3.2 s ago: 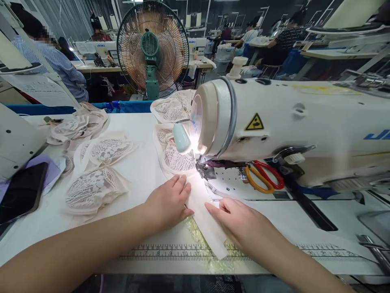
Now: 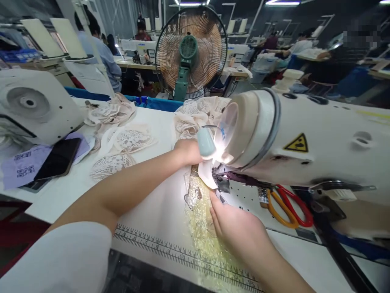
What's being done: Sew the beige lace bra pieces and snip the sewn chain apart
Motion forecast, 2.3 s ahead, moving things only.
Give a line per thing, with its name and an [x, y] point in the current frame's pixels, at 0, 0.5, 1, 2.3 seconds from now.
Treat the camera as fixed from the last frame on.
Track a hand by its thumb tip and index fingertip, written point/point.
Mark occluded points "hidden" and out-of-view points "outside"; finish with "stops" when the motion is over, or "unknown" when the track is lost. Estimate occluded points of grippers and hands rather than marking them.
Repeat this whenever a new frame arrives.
beige lace bra piece: [188, 130] [182, 147] [179, 160] [188, 173]
left hand: [209, 158]/[202, 154] [176, 152]/[175, 155] [175, 172]/[177, 169] [187, 177]/[190, 175]
right hand: [220, 214]/[211, 192] [219, 215]/[209, 191] [214, 210]/[209, 192] [212, 210]/[207, 187]

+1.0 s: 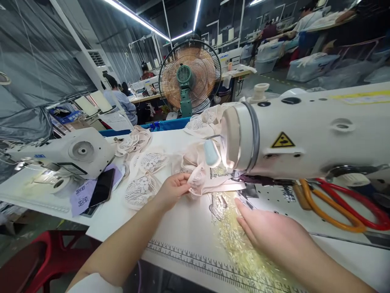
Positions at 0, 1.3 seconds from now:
beige lace bra piece: [196, 173] [209, 183]
left hand: [195, 184]/[197, 182] [208, 188]/[212, 185]

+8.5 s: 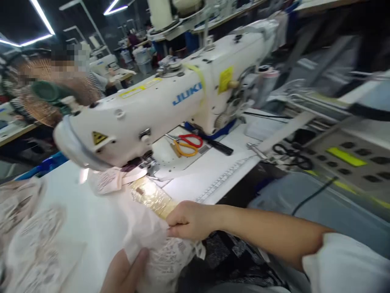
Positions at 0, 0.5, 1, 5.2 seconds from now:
beige lace bra piece: [155, 244] [159, 233] [173, 276] [195, 241]
right hand: [173, 235]/[187, 230] [163, 227]/[172, 229] [178, 246]/[176, 246] unknown

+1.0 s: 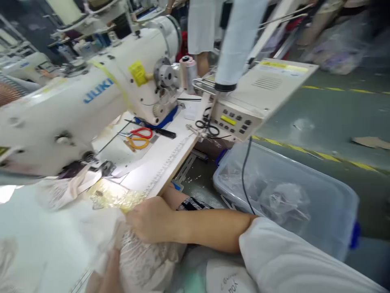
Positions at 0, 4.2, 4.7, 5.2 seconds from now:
beige lace bra piece: [131, 252] [155, 220] [147, 220] [132, 228]
left hand: [126, 245]/[128, 232] [123, 197]/[119, 187] [114, 194]/[114, 189] [107, 195]/[109, 194]

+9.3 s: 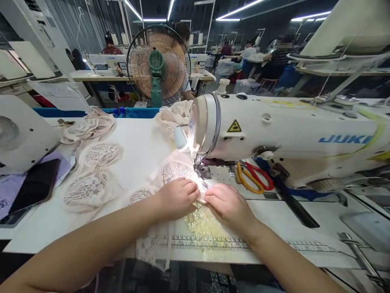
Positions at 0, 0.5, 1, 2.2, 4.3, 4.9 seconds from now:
beige lace bra piece: [163, 187] [162, 182] [162, 180] [164, 166] [175, 184] [176, 185]
left hand: [200, 206]/[202, 195] [194, 206]/[203, 201] [196, 205]/[202, 192] [194, 180]/[196, 181] [196, 190]/[194, 188] [191, 179]/[188, 178]
right hand: [208, 198]/[206, 201] [208, 198]/[203, 202] [207, 194]/[202, 198] [210, 189]/[204, 188] [220, 243]/[209, 226] [197, 212]/[207, 229]

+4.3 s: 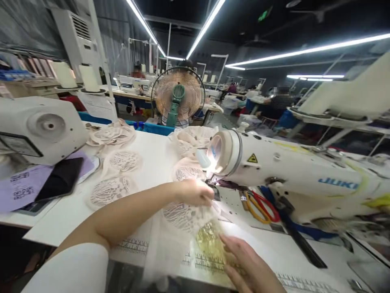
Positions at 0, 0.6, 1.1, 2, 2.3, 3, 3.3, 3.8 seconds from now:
beige lace bra piece: [186, 199] [188, 201] [188, 198] [186, 191] [186, 189] [187, 187] [188, 183] [190, 179]
left hand: [206, 209]/[204, 207] [201, 198]/[199, 196] [193, 198]/[195, 200] [196, 188]/[197, 190] [194, 184]/[197, 185] [192, 220]/[191, 190] [192, 210]/[191, 184] [190, 195]/[194, 176]
right hand: [229, 269]/[219, 248] [209, 231]/[217, 251] [212, 233]/[208, 216] [208, 220]/[207, 203] [213, 226]/[209, 209] [213, 226]/[208, 216] [208, 219]/[208, 206] [197, 215]/[206, 194]

